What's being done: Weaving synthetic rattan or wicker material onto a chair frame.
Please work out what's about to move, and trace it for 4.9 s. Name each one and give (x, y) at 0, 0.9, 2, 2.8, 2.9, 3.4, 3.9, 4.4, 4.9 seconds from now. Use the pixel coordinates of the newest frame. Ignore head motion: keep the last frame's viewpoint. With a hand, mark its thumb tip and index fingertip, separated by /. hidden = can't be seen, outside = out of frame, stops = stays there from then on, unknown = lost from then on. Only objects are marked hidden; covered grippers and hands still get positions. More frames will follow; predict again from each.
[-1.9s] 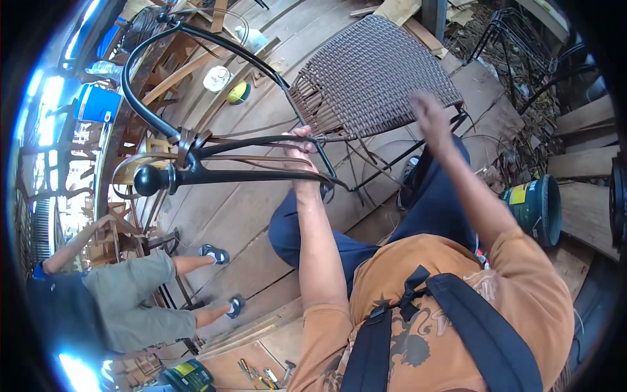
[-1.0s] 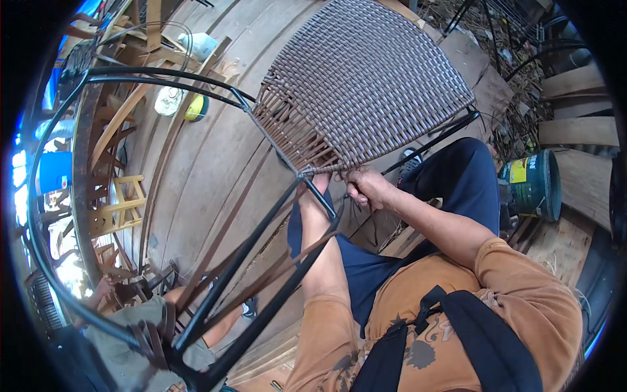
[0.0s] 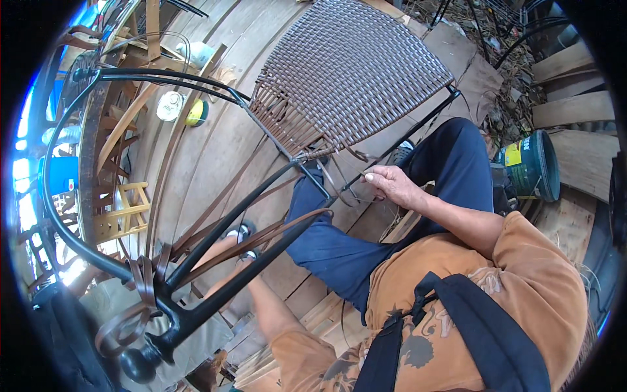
black metal chair with woven seat: (331, 86) (325, 84) (326, 76) (315, 82) (321, 90) (329, 85) stops
brown synthetic rattan strand: (361, 178) (359, 186) (338, 164) (338, 164) (348, 160) (364, 168) (348, 163) (341, 150) (330, 143)
left hand: (247, 254)/(251, 257) (294, 170)/(303, 165) (307, 184)/(326, 186) (302, 185)/(321, 189) (301, 186)/(319, 188) (356, 206)/(348, 196) (324, 159)/(314, 156) (330, 150)/(314, 148) (334, 162)/(323, 155)
right hand: (367, 175)/(363, 184) (359, 179)/(357, 187) (265, 96)/(260, 84) (312, 103)/(310, 109) (354, 155)/(356, 161) (372, 160)/(368, 158) (342, 149)/(344, 160) (344, 142)/(352, 146) (327, 133)/(340, 136)

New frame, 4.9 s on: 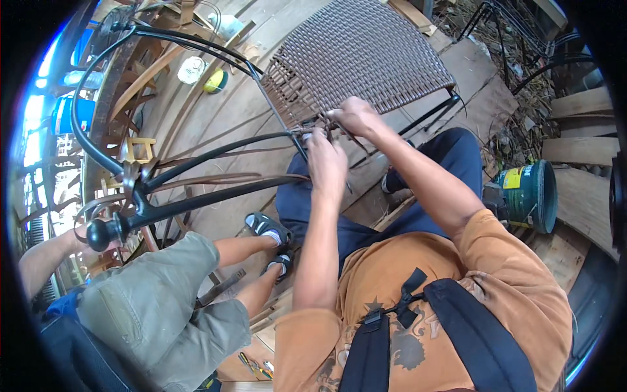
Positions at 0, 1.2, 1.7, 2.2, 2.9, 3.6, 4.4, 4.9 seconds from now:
black metal chair with woven seat: (341, 69) outside (335, 13) (329, 52) (332, 123) (326, 97) (323, 102) (324, 107)
brown synthetic rattan strand: (331, 122) (333, 93) (333, 93) (333, 93) (333, 93) (343, 82) (438, 60) (244, 132)
right hand: (331, 114)/(344, 120) (420, 20)/(415, 36) (408, 7)/(405, 17) (407, 71)/(404, 69) (423, 149)/(420, 136) (353, 68)/(347, 72) (502, 56)/(492, 56) (455, 72)/(457, 64)

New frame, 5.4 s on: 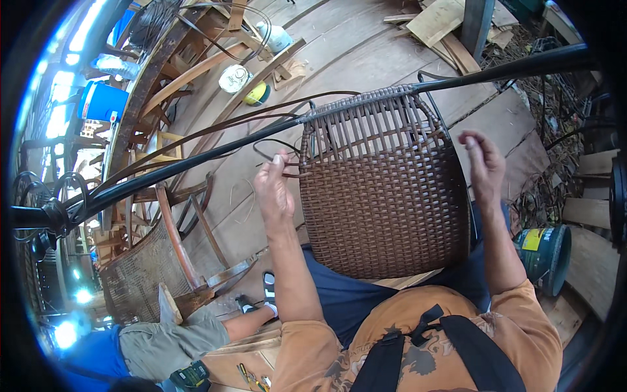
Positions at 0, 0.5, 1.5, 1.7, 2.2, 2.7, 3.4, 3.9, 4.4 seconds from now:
black metal chair with woven seat: (379, 171) (374, 190) (378, 174) (384, 173) (387, 172) (385, 171) (371, 173) (375, 173) (389, 170)
brown synthetic rattan strand: (274, 157) (270, 170) (275, 171) (279, 169) (279, 171) (418, 123) (417, 134) (440, 127) (426, 122)
left hand: (278, 158)/(284, 157) (282, 167)/(288, 165) (291, 166)/(292, 163) (295, 165)/(294, 162) (297, 167)/(293, 165) (294, 166)/(292, 165) (288, 163)/(293, 173) (292, 171)/(293, 177) (395, 185)/(397, 165)
right hand: (469, 141)/(462, 134) (367, 151)/(361, 140) (435, 133)/(432, 117) (428, 134)/(427, 123) (429, 131)/(427, 126) (438, 124)/(428, 117) (442, 110)/(440, 114) (463, 130)/(463, 136) (451, 126)/(451, 119)

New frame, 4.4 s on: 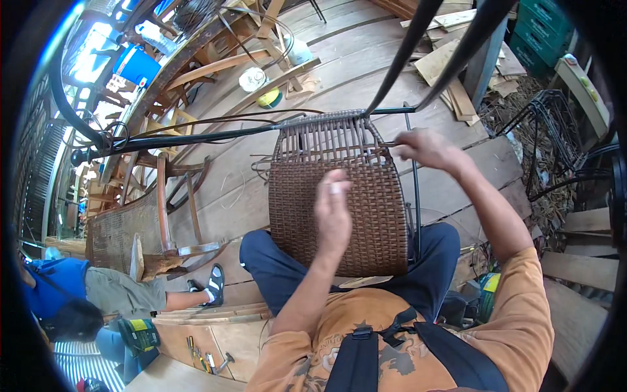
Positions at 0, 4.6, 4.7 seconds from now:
brown synthetic rattan strand: (390, 146) (438, 182) (424, 170)
left hand: (333, 183)/(343, 171) (518, 266)/(521, 259) (515, 287)/(526, 273)
right hand: (404, 150)/(409, 145) (451, 166)/(454, 174) (420, 160)/(427, 163)

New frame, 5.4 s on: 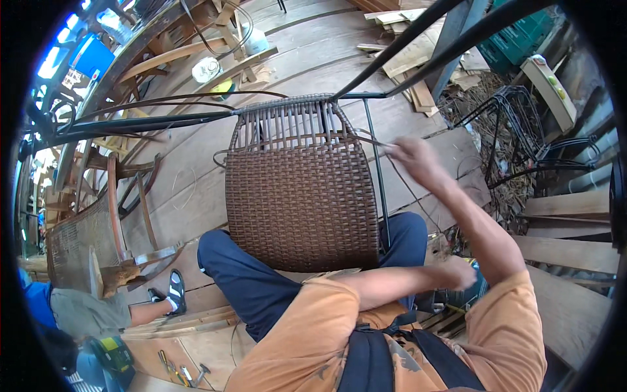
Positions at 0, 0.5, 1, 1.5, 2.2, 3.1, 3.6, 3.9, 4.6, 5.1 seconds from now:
brown synthetic rattan strand: (392, 157) (406, 191) (366, 132) (350, 117) (356, 137) (374, 135) (363, 133) (367, 136) (343, 123) (219, 161)
left hand: (472, 279)/(473, 268) (256, 154)/(259, 152) (225, 148)/(235, 158) (227, 151)/(239, 156) (204, 161)/(213, 160) (223, 153)/(233, 152) (237, 121)/(244, 121) (234, 132)/(240, 133) (228, 157)/(220, 154) (214, 168)/(206, 167)
right hand: (400, 150)/(403, 158) (535, 272)/(539, 270) (372, 139)/(373, 129) (343, 117)/(350, 113) (366, 140)/(353, 125) (510, 195)/(514, 189) (370, 143)/(367, 129) (372, 125)/(368, 126) (351, 125)/(351, 122) (353, 124)/(349, 133)

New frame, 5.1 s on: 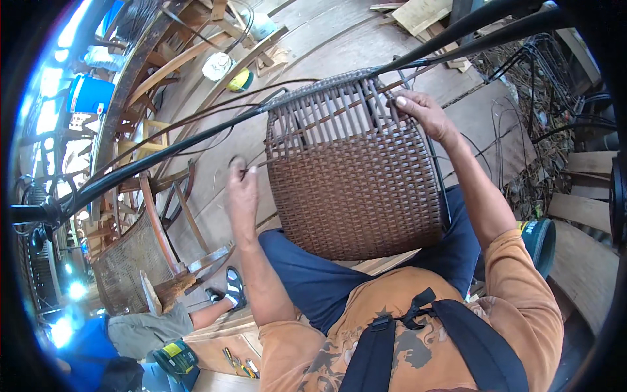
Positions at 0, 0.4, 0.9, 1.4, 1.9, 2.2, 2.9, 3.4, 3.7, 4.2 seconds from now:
brown synthetic rattan strand: (257, 165) (387, 125) (383, 99) (412, 118) (392, 115) (386, 121) (368, 118) (372, 120) (372, 122) (383, 118)
left hand: (253, 170)/(244, 170) (293, 151)/(266, 119) (293, 136)/(269, 130) (280, 151)/(268, 143) (267, 154)/(264, 162) (265, 164)/(250, 162) (262, 169)/(273, 182) (263, 175)/(273, 187) stops
right hand: (396, 98)/(392, 108) (394, 118)/(386, 105) (383, 107)/(385, 94) (418, 106)/(413, 100) (410, 111)/(398, 117) (407, 98)/(400, 105) (404, 96)/(397, 96) (417, 101)/(405, 106) (411, 106)/(406, 105) (409, 103)/(407, 101)

